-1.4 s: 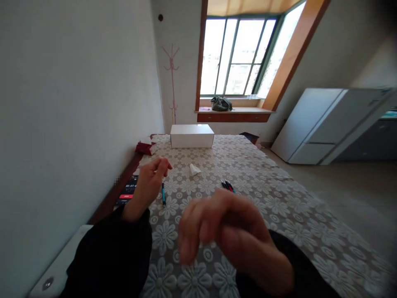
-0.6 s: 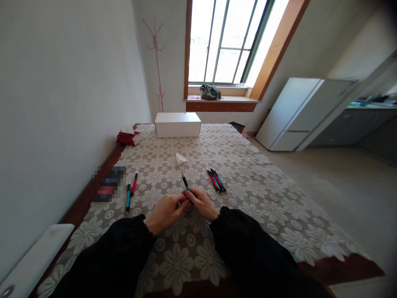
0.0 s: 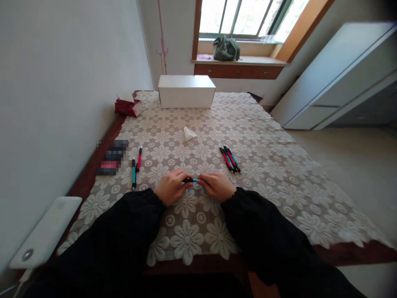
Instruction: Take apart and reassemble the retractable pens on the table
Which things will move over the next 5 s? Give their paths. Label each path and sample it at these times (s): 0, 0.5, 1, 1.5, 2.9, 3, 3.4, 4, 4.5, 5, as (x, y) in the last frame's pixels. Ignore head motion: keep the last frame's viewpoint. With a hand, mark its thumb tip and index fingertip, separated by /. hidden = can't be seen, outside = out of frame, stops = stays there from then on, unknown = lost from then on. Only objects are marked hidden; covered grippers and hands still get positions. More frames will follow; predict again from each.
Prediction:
teal retractable pen (barrel): (195, 180) (196, 180) (197, 180) (194, 181) (204, 175) (204, 173) (208, 172) (202, 176) (203, 175) (204, 172)
black pen grip section: (188, 180) (187, 180) (187, 180) (185, 182) (184, 176) (184, 173) (184, 174) (186, 175) (181, 174) hidden
left hand: (191, 183)/(192, 181) (189, 179)/(186, 190) (191, 183)/(191, 182) (191, 184)/(190, 180) (183, 177)/(187, 176) (182, 177)/(187, 173) (182, 177)/(187, 176) (185, 178)/(190, 177) (181, 176)/(185, 171) (186, 180)/(187, 180)
right hand: (197, 181)/(198, 185) (196, 181)/(197, 183) (196, 182)/(196, 184) (195, 181)/(196, 185) (202, 176)/(200, 176) (203, 176)/(200, 175) (210, 172)/(204, 172) (201, 177)/(197, 179) (204, 176)/(200, 177) (204, 177)/(200, 178)

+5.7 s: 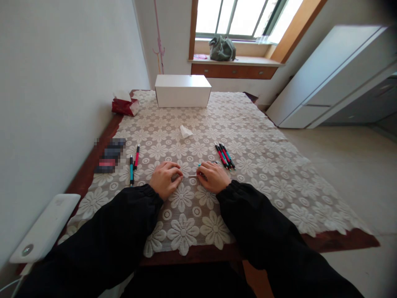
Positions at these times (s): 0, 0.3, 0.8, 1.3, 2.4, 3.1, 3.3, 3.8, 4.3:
left hand: (181, 177)/(182, 178) (181, 175)/(182, 176) (173, 172)/(177, 170) (174, 171)/(178, 171) (174, 172)/(179, 171) stops
right hand: (199, 175)/(198, 177) (204, 167)/(201, 169) (205, 166)/(202, 166) (207, 167)/(201, 167) (209, 166)/(202, 166) (211, 165)/(205, 164) (211, 166)/(205, 165) (202, 169)/(199, 170) (202, 168)/(200, 170)

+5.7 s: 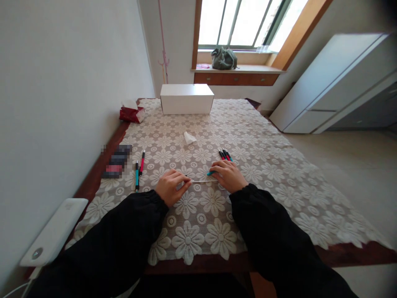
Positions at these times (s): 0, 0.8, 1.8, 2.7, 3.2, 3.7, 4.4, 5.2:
teal retractable pen (barrel): (212, 173) (196, 185) (197, 180) (210, 172) (212, 173) (214, 168) (209, 171) hidden
left hand: (191, 183)/(190, 184) (193, 186)/(191, 186) (128, 158)/(112, 150) (153, 154)/(151, 149) (185, 186)/(188, 181) (184, 185)/(188, 181) (185, 184)/(187, 183) (186, 182)/(187, 184)
right hand: (213, 173)/(210, 173) (198, 185)/(194, 185) (200, 181)/(198, 180) (208, 172)/(209, 168) (209, 174)/(209, 167) (211, 172)/(207, 167) (210, 173)/(206, 173) (203, 180)/(203, 183)

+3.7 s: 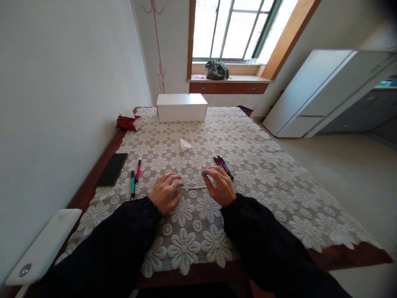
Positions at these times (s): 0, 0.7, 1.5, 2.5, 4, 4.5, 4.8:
black pen grip section: hidden (180, 182) (180, 182) hidden (184, 190) (179, 184) (182, 187)
thin white ink refill: (197, 188) (197, 188) (191, 187) (187, 188) hidden (191, 182) (191, 187)
right hand: (205, 178)/(201, 173) (205, 179)/(201, 180) (199, 186)/(199, 189) (192, 193)/(186, 193) (192, 190)/(189, 189) (197, 184)/(196, 185) (194, 188)/(196, 192)

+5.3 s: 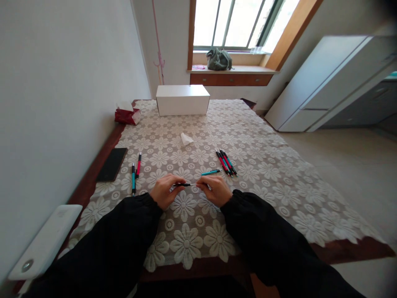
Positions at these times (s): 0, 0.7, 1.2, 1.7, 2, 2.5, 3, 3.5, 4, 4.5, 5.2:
teal retractable pen (barrel): (210, 172) (206, 176) (200, 181) (195, 187) (195, 186) stops
right hand: (197, 185)/(197, 189) (206, 178)/(201, 176) (198, 183)/(196, 183) (194, 189)/(191, 188) stops

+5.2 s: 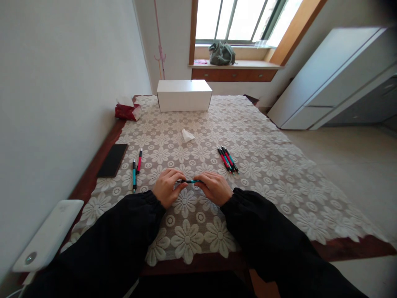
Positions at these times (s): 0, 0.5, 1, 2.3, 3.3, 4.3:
teal retractable pen (barrel): (194, 181) (194, 182) (192, 173) (194, 175) (207, 168) (222, 161)
black pen grip section: (187, 181) (189, 182) (182, 174) (186, 176) (202, 162) (219, 154)
left hand: (187, 182)/(186, 182) (186, 182)/(186, 184) (180, 176)/(180, 175) (180, 177)/(181, 178) (176, 174)/(175, 169) (144, 161)/(138, 166)
right hand: (195, 183)/(193, 183) (194, 184)/(193, 184) (204, 174)/(203, 175) (207, 173)/(204, 175) (208, 175)/(215, 182) (220, 165)/(227, 173)

